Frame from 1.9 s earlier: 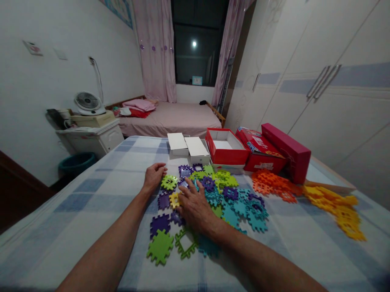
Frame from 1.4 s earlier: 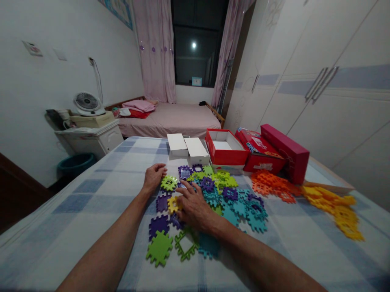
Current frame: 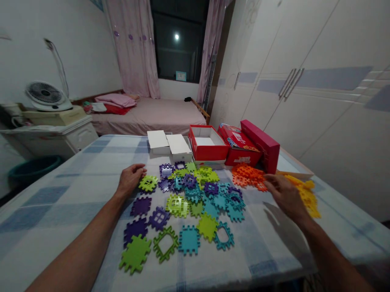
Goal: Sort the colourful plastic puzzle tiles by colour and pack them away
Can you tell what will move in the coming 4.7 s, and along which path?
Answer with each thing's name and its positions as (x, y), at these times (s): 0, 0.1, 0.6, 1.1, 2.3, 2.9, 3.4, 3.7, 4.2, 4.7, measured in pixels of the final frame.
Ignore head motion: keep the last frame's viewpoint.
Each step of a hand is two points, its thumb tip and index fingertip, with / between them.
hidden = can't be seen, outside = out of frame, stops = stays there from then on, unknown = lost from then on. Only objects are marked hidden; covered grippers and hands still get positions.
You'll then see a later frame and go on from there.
lime puzzle tile: hidden hidden hidden (185, 171) (185, 171) (185, 171) (185, 171) (183, 169) (208, 168) hidden
right hand: (266, 182)/(263, 179) (239, 192)/(239, 183) (192, 211)/(189, 193) (207, 182)/(204, 169) (222, 196)/(218, 190) (218, 188)/(215, 187) (203, 175)/(201, 176) (183, 176)/(179, 165) (208, 161)/(205, 158) (186, 170)/(192, 166)

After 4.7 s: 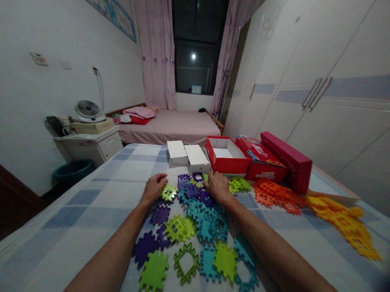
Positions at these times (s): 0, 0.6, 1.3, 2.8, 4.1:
lime puzzle tile: (207, 178) (218, 184) (215, 175) hidden hidden
right hand: (204, 182)/(210, 178) (215, 180)/(213, 177) (222, 177)/(220, 178) (174, 191)/(171, 187) (213, 199)/(206, 192)

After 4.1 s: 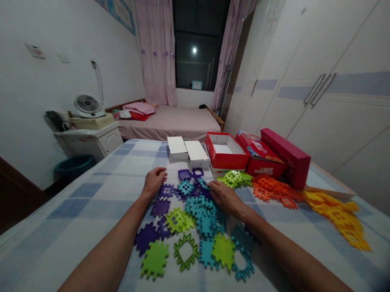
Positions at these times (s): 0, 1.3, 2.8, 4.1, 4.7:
solid lime puzzle tile: (224, 251) (224, 251) (224, 251) (199, 213) (197, 215)
bunch of lime lattice tiles: (180, 220) (173, 221) (233, 175) hidden hidden
right hand: (212, 193)/(206, 187) (170, 232)/(166, 211) (238, 169)/(235, 162) (205, 220)/(197, 206) (201, 221)/(198, 213)

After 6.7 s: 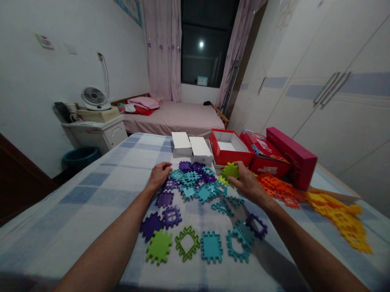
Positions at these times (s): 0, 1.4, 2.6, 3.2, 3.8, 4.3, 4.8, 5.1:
solid green puzzle tile: (160, 247) (178, 246) hidden hidden hidden hidden hidden hidden
purple frame puzzle tile: (257, 225) (257, 225) (256, 225) (227, 213) (227, 215) stops
right hand: (229, 179)/(230, 168) (182, 257)/(179, 242) (250, 245)/(252, 210) (216, 214)/(220, 190) (202, 199)/(205, 182) (204, 175)/(202, 166) (211, 170)/(208, 171) (203, 196)/(203, 192)

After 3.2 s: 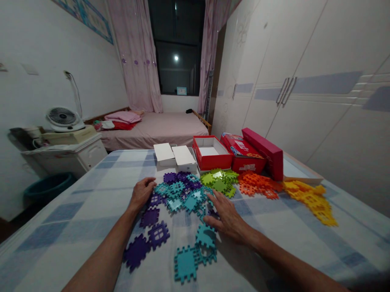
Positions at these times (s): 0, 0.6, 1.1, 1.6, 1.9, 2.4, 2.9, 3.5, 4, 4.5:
bunch of teal puzzle tiles: hidden hidden hidden (187, 202) (187, 202) (189, 200) (188, 199) (195, 190) (281, 216) (279, 223)
right hand: (204, 220)/(206, 196) (189, 209)/(191, 190) (190, 183)/(187, 174) (194, 177)/(192, 178) (190, 205)/(190, 201) (195, 205)/(194, 193) (197, 203)/(195, 194) (203, 194)/(202, 182) (288, 216)/(285, 202) (274, 196)/(273, 196)

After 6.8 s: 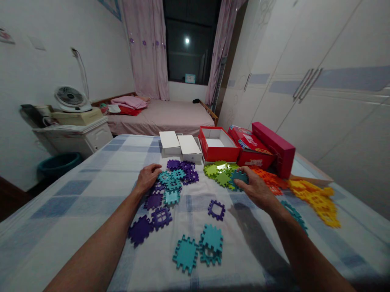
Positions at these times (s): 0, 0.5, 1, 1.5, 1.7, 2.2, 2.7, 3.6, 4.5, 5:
solid teal puzzle tile: (186, 254) (186, 254) (186, 254) (186, 254) (186, 254) (186, 254) (186, 254) (186, 254) (186, 254) (190, 223)
teal ring tile and solid tile pair: (211, 243) (211, 243) (205, 238) (204, 233) (202, 235) (206, 218) (184, 243) (198, 233) (280, 214) (280, 214)
solid teal puzzle tile: (238, 179) (268, 221) (268, 221) (268, 221) (268, 221) (268, 221) (268, 221) (268, 221) hidden hidden
right hand: (236, 180)/(235, 174) (260, 203)/(257, 196) (213, 255)/(203, 226) (211, 240)/(204, 227) (206, 247)/(203, 228) (217, 223)/(208, 208) (196, 253)/(189, 239) (203, 241)/(197, 234) (208, 231)/(202, 218) (186, 238)/(187, 219)

